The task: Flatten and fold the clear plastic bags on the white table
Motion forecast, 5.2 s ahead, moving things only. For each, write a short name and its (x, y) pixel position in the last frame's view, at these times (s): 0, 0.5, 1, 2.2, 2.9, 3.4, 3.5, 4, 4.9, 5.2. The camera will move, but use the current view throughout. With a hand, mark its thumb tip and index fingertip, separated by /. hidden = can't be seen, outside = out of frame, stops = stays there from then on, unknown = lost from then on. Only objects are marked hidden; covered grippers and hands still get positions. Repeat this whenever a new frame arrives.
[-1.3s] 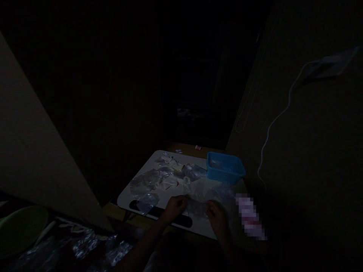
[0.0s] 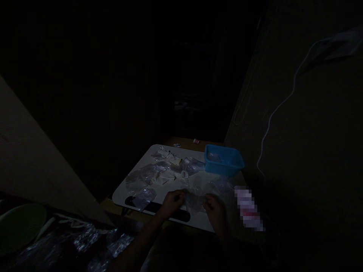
clear plastic bag: (195, 201) (194, 202) (195, 202) (197, 199) (198, 199) (197, 198) (194, 195) (197, 192) (197, 196) (196, 198)
left hand: (184, 197)/(187, 199) (184, 197)/(187, 198) (184, 196)/(187, 196) (185, 191)/(187, 195) (184, 195)/(190, 193) (183, 194)/(187, 191) (183, 193)/(186, 194) (181, 198)/(187, 196) (184, 197)/(188, 189) (183, 196)/(188, 189)
right hand: (206, 202)/(203, 196) (206, 202)/(204, 196) (206, 202)/(204, 197) (208, 200)/(207, 193) (209, 200)/(209, 191) stops

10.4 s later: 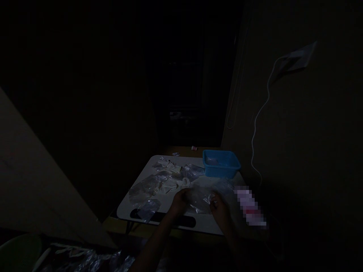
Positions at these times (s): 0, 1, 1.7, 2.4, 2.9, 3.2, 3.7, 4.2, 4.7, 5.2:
left hand: (189, 201)/(192, 191) (192, 204)/(196, 193) (192, 208)/(190, 194) (193, 206)/(190, 192) stops
right hand: (212, 202)/(210, 192) (212, 201)/(210, 189) (189, 209)/(187, 197) (200, 203)/(198, 191) (201, 205)/(201, 194) (201, 205)/(203, 193) (201, 205)/(205, 192) (201, 205)/(201, 194) (205, 202)/(207, 193) (200, 206)/(203, 194)

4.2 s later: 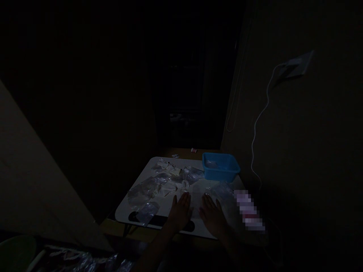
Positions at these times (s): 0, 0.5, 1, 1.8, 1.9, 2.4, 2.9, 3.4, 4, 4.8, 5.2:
left hand: (192, 207)/(192, 196) (192, 207)/(192, 196) (192, 207)/(192, 195) (192, 207)/(192, 195) (192, 207)/(192, 195) (192, 207)/(192, 195) (192, 208)/(190, 195) (194, 222)/(198, 209) (191, 236)/(197, 215) (186, 229)/(190, 220) (185, 230)/(188, 223)
right hand: (200, 209)/(201, 197) (204, 206)/(206, 196) (199, 209)/(202, 197) (199, 210)/(202, 197) (198, 210)/(203, 197) (199, 209)/(201, 197) (199, 209)/(205, 196) (202, 208)/(205, 195) (208, 213)/(204, 201) (200, 229)/(193, 221) (205, 228)/(196, 220)

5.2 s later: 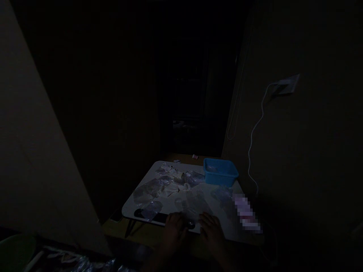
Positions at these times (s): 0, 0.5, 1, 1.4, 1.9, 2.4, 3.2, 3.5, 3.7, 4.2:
clear plastic bag: (193, 206) (193, 206) (194, 206) (194, 206) (200, 213) (206, 217) (208, 215) (207, 215) (207, 213) (201, 211)
left hand: (186, 228)/(189, 223) (191, 222)/(188, 216) (190, 221)/(191, 220) (193, 224)/(193, 224) (190, 221)/(194, 208) (192, 215)/(194, 217) (190, 210)/(197, 207) (192, 211)/(197, 207) (192, 209)/(195, 205) (188, 212)/(189, 209)
right hand: (205, 228)/(196, 220) (207, 223)/(202, 212) (207, 223)/(202, 213) (203, 225)/(198, 213) (208, 221)/(204, 220) (215, 215)/(214, 219) (222, 221)/(222, 210) (223, 223)/(223, 210) (223, 224)/(221, 210) (216, 216)/(215, 202)

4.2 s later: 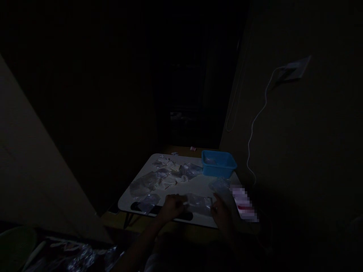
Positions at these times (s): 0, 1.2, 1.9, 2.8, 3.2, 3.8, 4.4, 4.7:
left hand: (186, 204)/(187, 201) (200, 221)/(203, 209) (191, 205)/(189, 193) (194, 203)/(192, 192) unknown
right hand: (214, 207)/(213, 194) (213, 204)/(211, 198) (199, 212)/(205, 198) (198, 212)/(205, 197) (202, 212)/(207, 197) (209, 218)/(208, 207) (214, 235)/(203, 217) (208, 221)/(197, 211)

